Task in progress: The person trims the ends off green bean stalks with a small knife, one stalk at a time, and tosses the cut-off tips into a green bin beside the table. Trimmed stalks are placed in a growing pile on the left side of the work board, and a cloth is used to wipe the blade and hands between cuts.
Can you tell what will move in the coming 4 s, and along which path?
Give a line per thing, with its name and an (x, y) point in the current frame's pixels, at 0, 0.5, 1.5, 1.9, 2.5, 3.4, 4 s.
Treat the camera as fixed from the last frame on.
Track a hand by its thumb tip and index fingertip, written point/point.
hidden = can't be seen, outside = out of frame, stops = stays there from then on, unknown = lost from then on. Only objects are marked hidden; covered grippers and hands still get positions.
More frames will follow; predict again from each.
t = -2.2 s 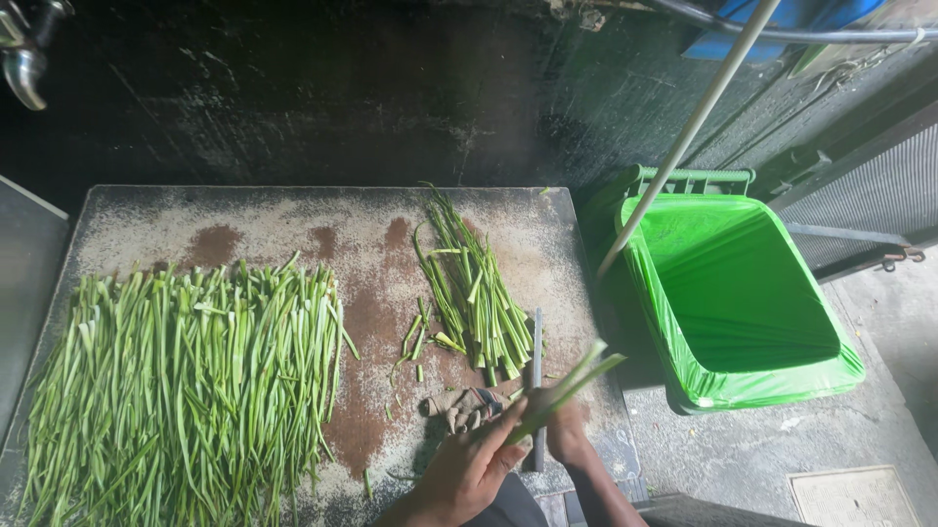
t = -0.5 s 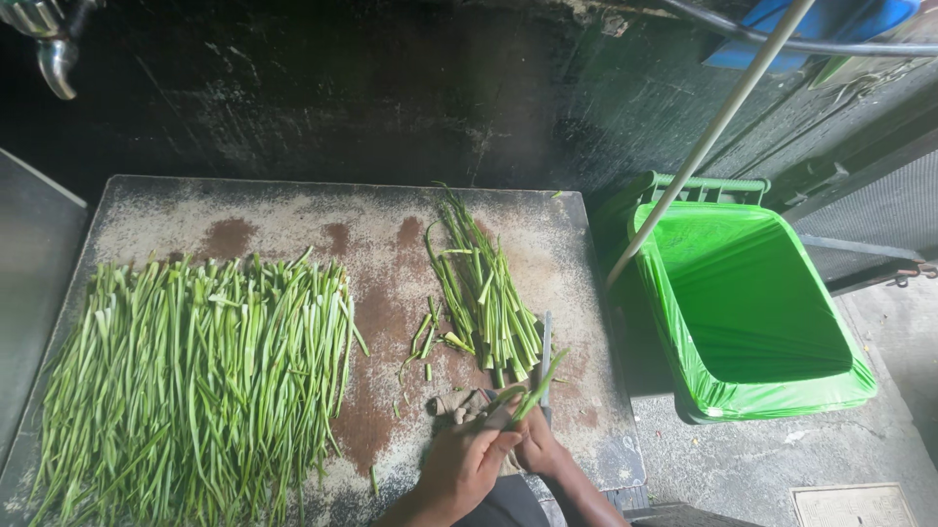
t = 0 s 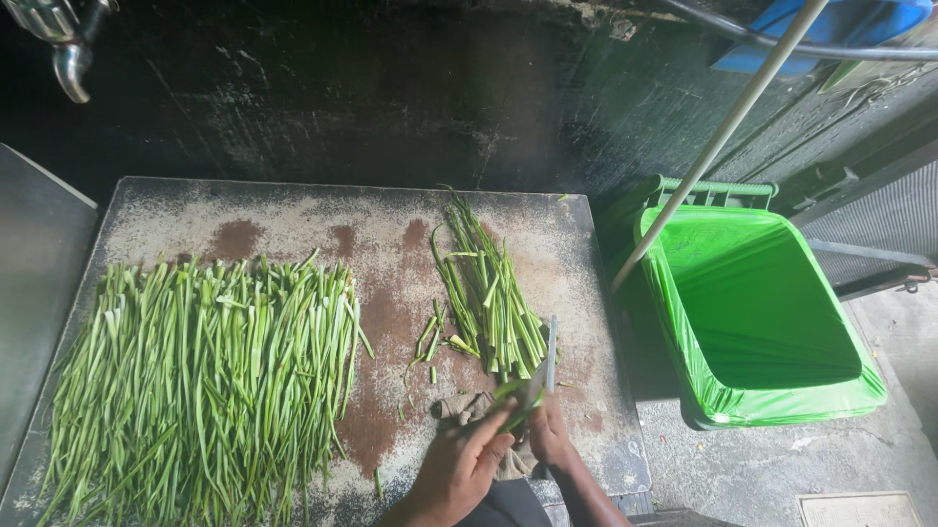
small kitchen knife: (535, 389) (530, 406) (521, 438) (557, 357) (559, 392) (523, 409) (503, 415)
long green stalk: (517, 408) (510, 435) (473, 387) (475, 376) stops
split green stalk piece: hidden hidden hidden (521, 402) (542, 414) (552, 396) (545, 397)
left hand: (512, 437)/(512, 417) (462, 387)/(496, 408) (473, 320)/(478, 310) (507, 413)/(526, 368) (537, 446)/(540, 386) (533, 439)/(534, 392) (527, 438)/(528, 385)
right hand: (528, 423)/(499, 411) (527, 422)/(502, 449) (533, 470)/(534, 487) (542, 408)/(528, 403) (550, 413)/(534, 420) (550, 422)/(521, 411) (549, 413)/(520, 408)

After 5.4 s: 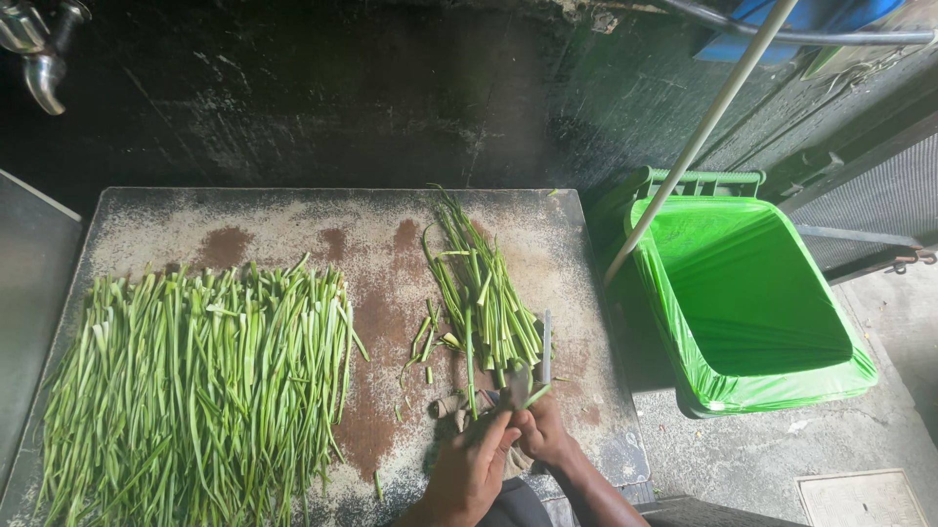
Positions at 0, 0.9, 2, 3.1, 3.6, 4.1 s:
small kitchen knife: (517, 394) (524, 426) (440, 454) (585, 404) (578, 415) (498, 414)
split green stalk piece: (532, 398) (484, 393) (374, 348) (535, 417) (533, 416) (517, 411)
left hand: (512, 436)/(514, 398) (491, 353)/(501, 365) (388, 317)/(392, 308) (523, 445)/(532, 405) (521, 444)/(532, 402) (514, 431)/(517, 389)
right hand: (521, 415)/(504, 415) (494, 431)/(493, 473) (478, 480)/(464, 492) (537, 422)/(536, 410) (537, 425)/(526, 414) (533, 416)/(511, 418)

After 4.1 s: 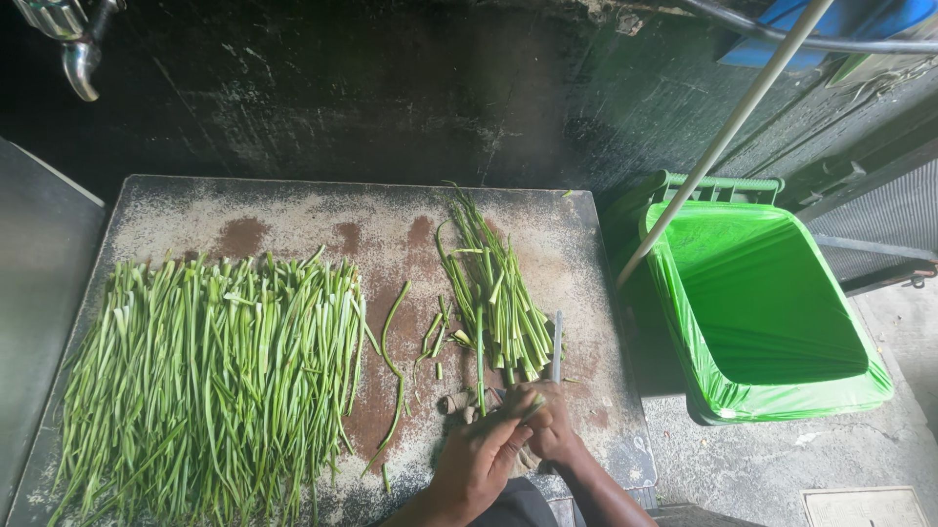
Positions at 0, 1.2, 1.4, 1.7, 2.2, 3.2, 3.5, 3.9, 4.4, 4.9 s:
small kitchen knife: (509, 413) (503, 407) hidden hidden hidden (427, 449) (457, 457) (514, 431) (551, 346) (581, 380)
long green stalk: (481, 373) (481, 373) (481, 373) (481, 373) (481, 373) (481, 373) (481, 373) (480, 379) (549, 339) (582, 388)
split green stalk piece: (529, 411) (531, 394) (511, 398) (473, 407) (421, 418) (363, 359) hidden hidden hidden hidden
left hand: (526, 430)/(530, 389) (506, 424)/(511, 406) (499, 387)/(500, 375) unknown
right hand: (544, 417)/(521, 417) (514, 416)/(493, 419) unknown

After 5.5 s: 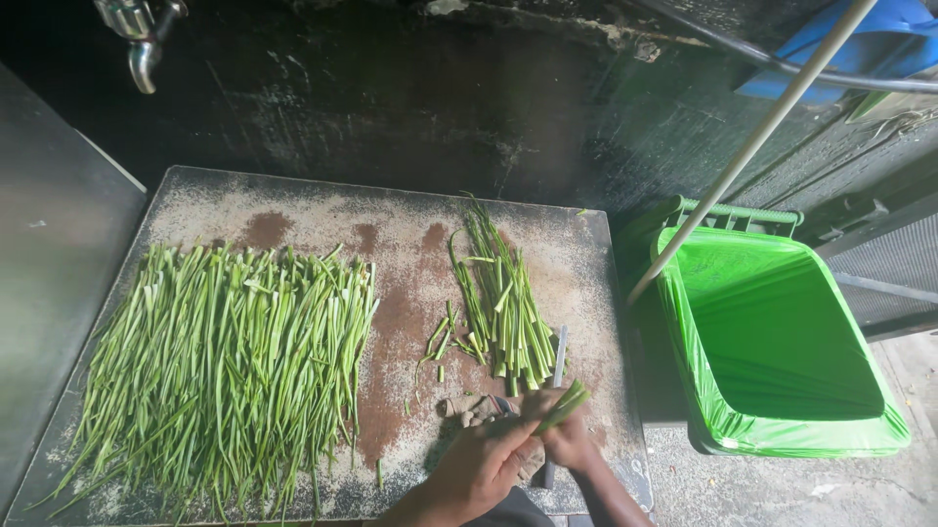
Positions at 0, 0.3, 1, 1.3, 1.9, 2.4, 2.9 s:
small kitchen knife: hidden hidden (516, 405) (513, 395) (504, 414) (528, 377) (509, 397)
long green stalk: (555, 413) (548, 403) (541, 380) (531, 382) (535, 380) (530, 385) (513, 394)
left hand: (535, 447)/(544, 394) (529, 443)/(534, 385) (522, 424)/(526, 377) (517, 420)/(521, 378) (517, 420)/(521, 376) (509, 422)/(517, 379) (516, 428)/(518, 387)
right hand: (551, 426)/(538, 420) (543, 420)/(528, 414) (541, 405)/(518, 402) (537, 406)/(513, 402) (538, 409)/(514, 394) (540, 398)/(515, 399) (533, 410)/(508, 405)

